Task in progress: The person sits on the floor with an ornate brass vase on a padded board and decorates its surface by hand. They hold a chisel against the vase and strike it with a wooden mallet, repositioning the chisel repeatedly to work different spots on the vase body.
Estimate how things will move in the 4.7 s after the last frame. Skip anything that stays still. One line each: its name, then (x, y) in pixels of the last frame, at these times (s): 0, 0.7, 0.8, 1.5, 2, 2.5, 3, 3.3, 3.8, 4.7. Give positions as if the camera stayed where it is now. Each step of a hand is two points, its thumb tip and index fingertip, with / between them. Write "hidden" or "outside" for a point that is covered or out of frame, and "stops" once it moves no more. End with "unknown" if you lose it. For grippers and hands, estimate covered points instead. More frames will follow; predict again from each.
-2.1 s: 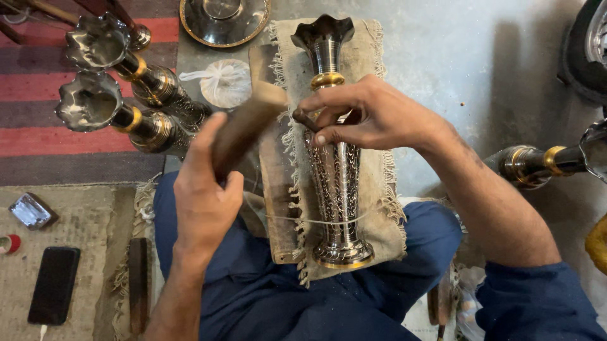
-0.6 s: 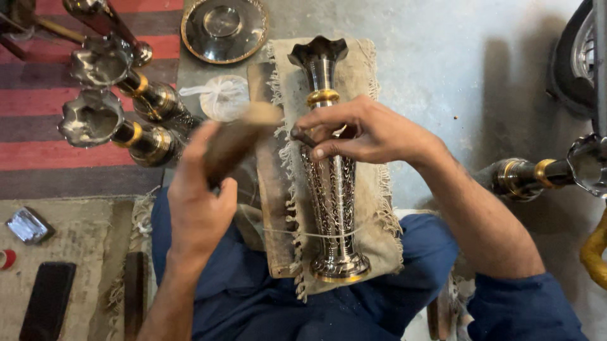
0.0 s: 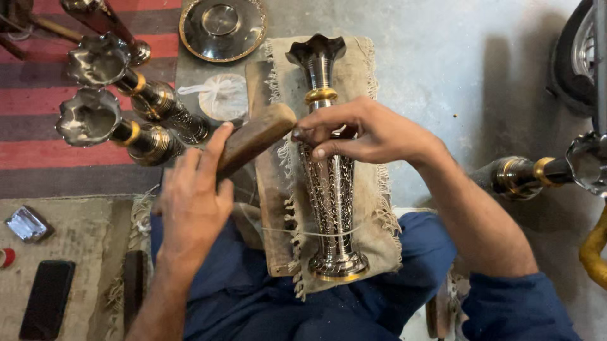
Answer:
wooden mallet stick: (232, 153) (188, 135) (237, 145) (225, 183) (252, 145) (237, 71) (232, 57) (271, 66) (236, 60) (263, 62)
small metal chisel: (307, 139) (314, 135) (314, 135) (366, 117) (369, 134) (369, 137) (365, 137) (365, 137) (362, 137) (361, 133)
left hand: (224, 183)/(225, 129) (215, 158)/(176, 107) (221, 178)/(228, 118) (265, 200)/(247, 172) (247, 184)/(248, 144) (244, 106)/(298, 35) (273, 71)/(327, 35) (269, 88)/(326, 44) (268, 69)/(321, 40) (262, 87)/(326, 35)
right hand: (318, 157)/(295, 127) (322, 152)/(310, 122) (323, 151)/(311, 122) (356, 130)/(365, 103) (356, 139)/(374, 121) (358, 142)/(378, 125) (353, 142)/(375, 122) (352, 142)/(375, 123) (351, 141)/(370, 123) (349, 142)/(364, 118)

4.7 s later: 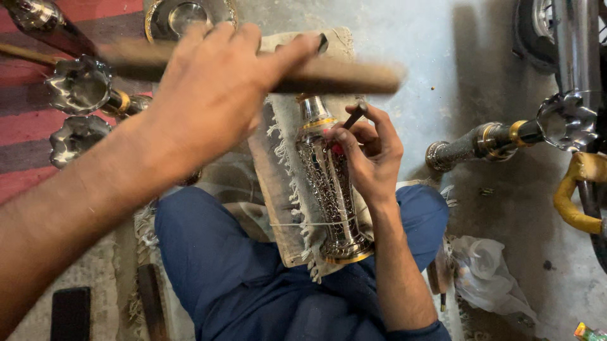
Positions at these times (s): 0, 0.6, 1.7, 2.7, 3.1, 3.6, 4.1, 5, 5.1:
wooden mallet stick: (251, 69) (233, 76) (239, 166) (262, 78) (258, 83) (226, 84) (249, 71) (221, 86) (224, 96)
small metal chisel: (350, 121) (347, 122) (352, 120) (355, 117) (355, 116) (352, 117) (353, 116) (358, 112) (378, 106)
left hand: (252, 92)/(310, 36) (244, 80)/(295, 42) (276, 163)/(269, 169) (261, 93)/(271, 53) (256, 97)/(272, 44) (242, 84)/(270, 41) (239, 75)/(264, 35) (233, 83)/(261, 57) (237, 101)/(254, 67)
right hand: (340, 131)/(351, 106) (339, 130)/(349, 107) (342, 131)/(352, 105) (347, 125)/(362, 100) (344, 126)/(358, 100) (342, 127)/(355, 99) (342, 126)/(353, 100) (350, 122)/(362, 97) (367, 111)/(378, 92)

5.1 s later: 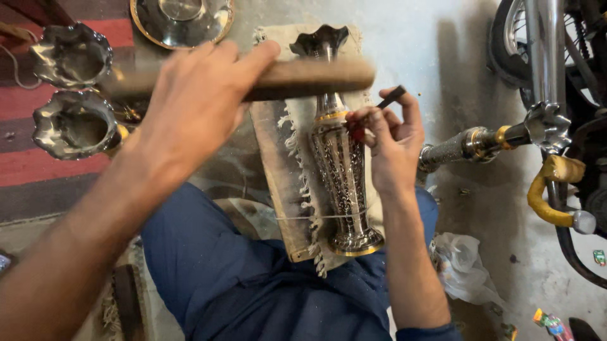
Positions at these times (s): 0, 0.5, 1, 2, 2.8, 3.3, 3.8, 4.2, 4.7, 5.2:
wooden mallet stick: (237, 81) (258, 155) (258, 111) (246, 111) (263, 90) (244, 101) (234, 99) (248, 135) (268, 96) (252, 85)
small metal chisel: (383, 104) (351, 120) (357, 115) (356, 115) (356, 115) (349, 115) (343, 115) (368, 123) (360, 125) (364, 118)
left hand: (249, 88)/(273, 53) (292, 168)/(282, 151) (260, 131)/(258, 75) (247, 112)/(268, 58) (243, 106)/(276, 60) (238, 106)/(265, 60) (240, 101)/(263, 52) (286, 158)/(270, 126) (268, 124)/(282, 59) (245, 99)/(273, 50)
right hand: (373, 108)/(383, 91) (345, 131)/(349, 103) (352, 128)/(360, 101) (350, 127)/(358, 97) (353, 127)/(357, 99) (344, 127)/(351, 94) (340, 125)/(350, 95) (359, 132)/(368, 104) (353, 135)/(361, 109) (354, 127)/(366, 99)

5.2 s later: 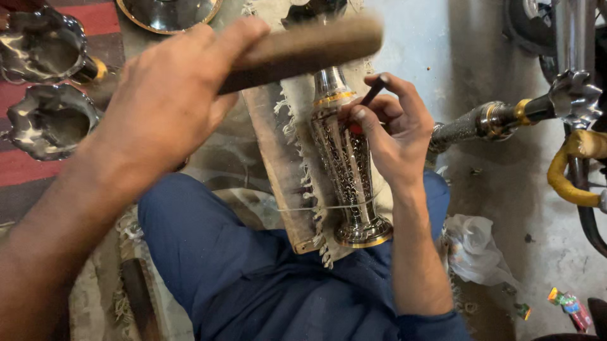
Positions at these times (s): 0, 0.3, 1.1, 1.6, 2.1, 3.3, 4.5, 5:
wooden mallet stick: (242, 68) (256, 75) (259, 55) (269, 51) (235, 67) (256, 126) (260, 94) (259, 96)
small metal chisel: (368, 99) (365, 101) (364, 99) (363, 98) (360, 100) (360, 110) stops
left hand: (236, 84)/(262, 26) (253, 92)/(277, 25) (256, 79)/(283, 14) (239, 75)/(285, 22) (244, 72)/(285, 18) (284, 156)/(261, 122) (240, 116)/(266, 50) (233, 112)/(260, 60)
right hand: (357, 108)/(370, 77) (353, 113)/(369, 84) (352, 111)/(366, 82) (352, 112)/(365, 82) (351, 110)/(362, 80) (353, 120)/(360, 88) stops

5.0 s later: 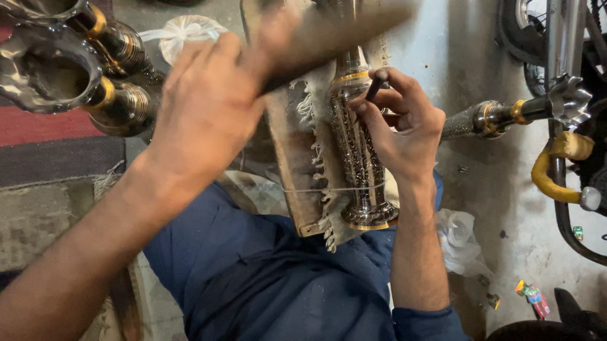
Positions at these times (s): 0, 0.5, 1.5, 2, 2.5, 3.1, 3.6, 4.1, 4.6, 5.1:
wooden mallet stick: (280, 64) (255, 75) (262, 55) (247, 43) (247, 144) (242, 202) (242, 202) (232, 171) (244, 120) (259, 122)
small metal chisel: (372, 92) (368, 93) (366, 92) (367, 92) (434, 91) (388, 70) (341, 77) (334, 86) (331, 91) (329, 94)
left hand: (245, 83)/(287, 24) (254, 76)/(289, 13) (252, 73)/(282, 7) (239, 42)/(297, 1) (247, 171)/(250, 114) (342, 223)/(373, 203) (318, 229)/(331, 189) (247, 197)/(231, 175) (252, 152)/(225, 93) (245, 153)/(243, 86)
right hand: (363, 103)/(376, 72) (361, 104)/(376, 71) (359, 107)/(367, 74) (361, 101)/(372, 74) (430, 92)/(442, 70) (382, 83)/(377, 56) (347, 94)/(335, 61) (341, 104)/(326, 69) (337, 109)/(321, 72) (337, 112)/(319, 79)

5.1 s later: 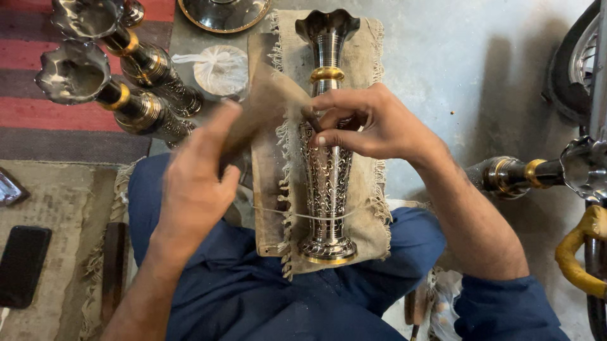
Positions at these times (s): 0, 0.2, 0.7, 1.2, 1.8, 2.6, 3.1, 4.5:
wooden mallet stick: (237, 137) (230, 128) (232, 132) (227, 131) (234, 129) (226, 131) (232, 144) (221, 218)
small metal chisel: (315, 123) (315, 123) (317, 127) (315, 130) (316, 134) (320, 123) (308, 136) (430, 162)
left hand: (229, 164)/(225, 104) (224, 162)/(222, 105) (225, 154)/(220, 100) (219, 153)/(214, 98) (223, 154)/(209, 100) (228, 158)/(217, 95) (220, 171)/(221, 119) (358, 270)/(368, 262)
right hand: (322, 141)/(307, 108) (323, 140)/(310, 107) (326, 143)/(310, 111) (324, 147)/(305, 115) (326, 149)/(308, 123) (328, 142)/(311, 106) (324, 149)/(306, 126) (423, 164)/(430, 151)

